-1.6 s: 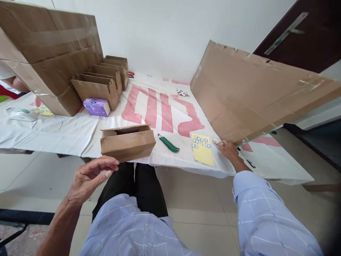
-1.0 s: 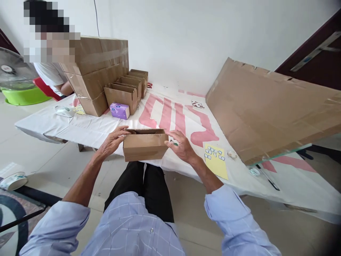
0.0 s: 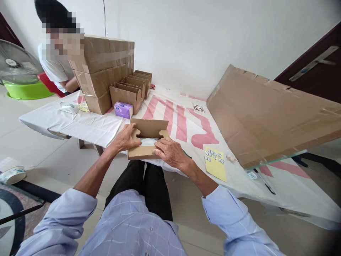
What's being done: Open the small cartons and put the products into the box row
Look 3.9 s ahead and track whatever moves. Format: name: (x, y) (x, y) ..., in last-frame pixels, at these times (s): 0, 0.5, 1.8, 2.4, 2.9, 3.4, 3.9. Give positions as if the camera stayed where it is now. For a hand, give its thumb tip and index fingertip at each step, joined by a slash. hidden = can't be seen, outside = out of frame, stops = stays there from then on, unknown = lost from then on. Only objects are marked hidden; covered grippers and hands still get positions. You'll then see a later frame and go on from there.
small brown cardboard carton: (148, 140) (147, 140) (142, 139) (146, 140) (148, 141) (148, 141) (155, 121)
pink wet wipes pack: (148, 142) (147, 142) (146, 144) (149, 143) (153, 136) (158, 128) (174, 143)
left hand: (140, 142)/(137, 125) (124, 134)/(125, 124) (136, 155)/(130, 126) (137, 154)/(133, 126) (138, 154)/(134, 126) (138, 149)/(134, 122) (145, 132)/(138, 112)
right hand: (153, 150)/(154, 149) (162, 147)/(166, 143) (157, 146)/(154, 144) (153, 150)/(150, 143) unknown

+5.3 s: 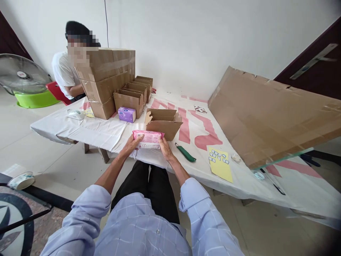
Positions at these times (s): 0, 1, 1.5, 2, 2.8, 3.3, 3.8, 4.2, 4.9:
pink wet wipes pack: (148, 139) (155, 140) (163, 130) (157, 144) (155, 146) (151, 151) (147, 149) (152, 151) (151, 151)
left hand: (144, 134)/(142, 135) (145, 132)/(147, 135) (148, 122)/(153, 126) (147, 134)/(148, 142) (146, 137)/(149, 143) (145, 157)/(147, 149) (142, 157)/(142, 141) (144, 158)/(148, 141) (142, 135)/(140, 135)
right hand: (158, 135)/(155, 135) (168, 138)/(161, 133) unknown

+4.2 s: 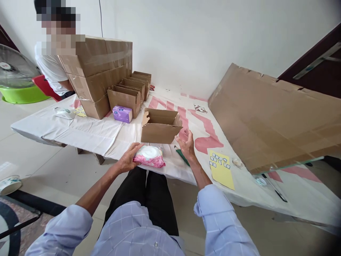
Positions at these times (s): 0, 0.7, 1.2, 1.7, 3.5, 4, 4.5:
small brown cardboard carton: (161, 127) (155, 134) (155, 133) (148, 124) (116, 113) (125, 108) (133, 102)
left hand: (140, 163)/(145, 145) (138, 139)/(136, 138) (140, 138)/(134, 138) (130, 131)/(125, 128) (127, 131)/(109, 121) (130, 123)/(115, 114) unknown
right hand: (175, 136)/(184, 127) (168, 151)/(171, 144) (163, 145)/(174, 127) (157, 141)/(166, 119) (135, 138)/(136, 129) (152, 153)/(151, 145) (156, 159)/(156, 145)

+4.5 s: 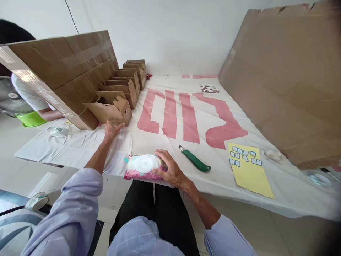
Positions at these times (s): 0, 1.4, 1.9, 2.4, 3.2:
pink wet wipes pack: (144, 166) (109, 129) (114, 122) (115, 122) (112, 125)
right hand: (152, 172)/(152, 152) (161, 165)/(161, 153) (160, 166)/(161, 154) (158, 173)/(158, 161) (174, 176)/(174, 174)

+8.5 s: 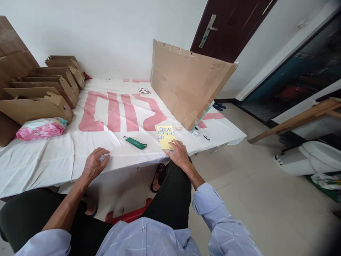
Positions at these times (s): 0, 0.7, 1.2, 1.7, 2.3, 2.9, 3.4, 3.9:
green utility knife: (135, 143) (135, 143) (135, 143) (135, 143) (135, 143) (135, 143) (139, 141) (143, 139)
left hand: (109, 155)/(110, 154) (162, 156)/(163, 148) (164, 156)/(165, 150) (164, 157)/(165, 150) (166, 156)/(164, 148) (159, 154)/(159, 154) (125, 154)/(127, 155) (124, 156)/(124, 155)
right hand: (166, 149)/(167, 144) (166, 151)/(165, 147) (174, 136)/(172, 132) (170, 135)/(169, 135) (170, 134)/(169, 131) (156, 133)/(153, 132) (139, 145)/(140, 143) (143, 143)/(146, 141)

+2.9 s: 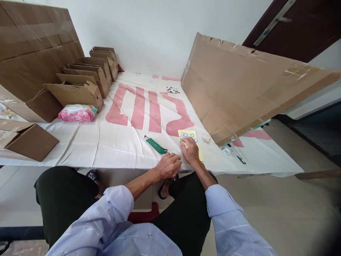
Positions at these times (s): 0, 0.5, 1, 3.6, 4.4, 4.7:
green utility knife: (156, 145) (159, 145) (164, 143) stops
left hand: (180, 165)/(178, 165) (143, 155)/(145, 157) (142, 158)/(142, 156) unknown
right hand: (181, 141)/(176, 138) (159, 149)/(160, 146) (163, 148)/(166, 146) unknown

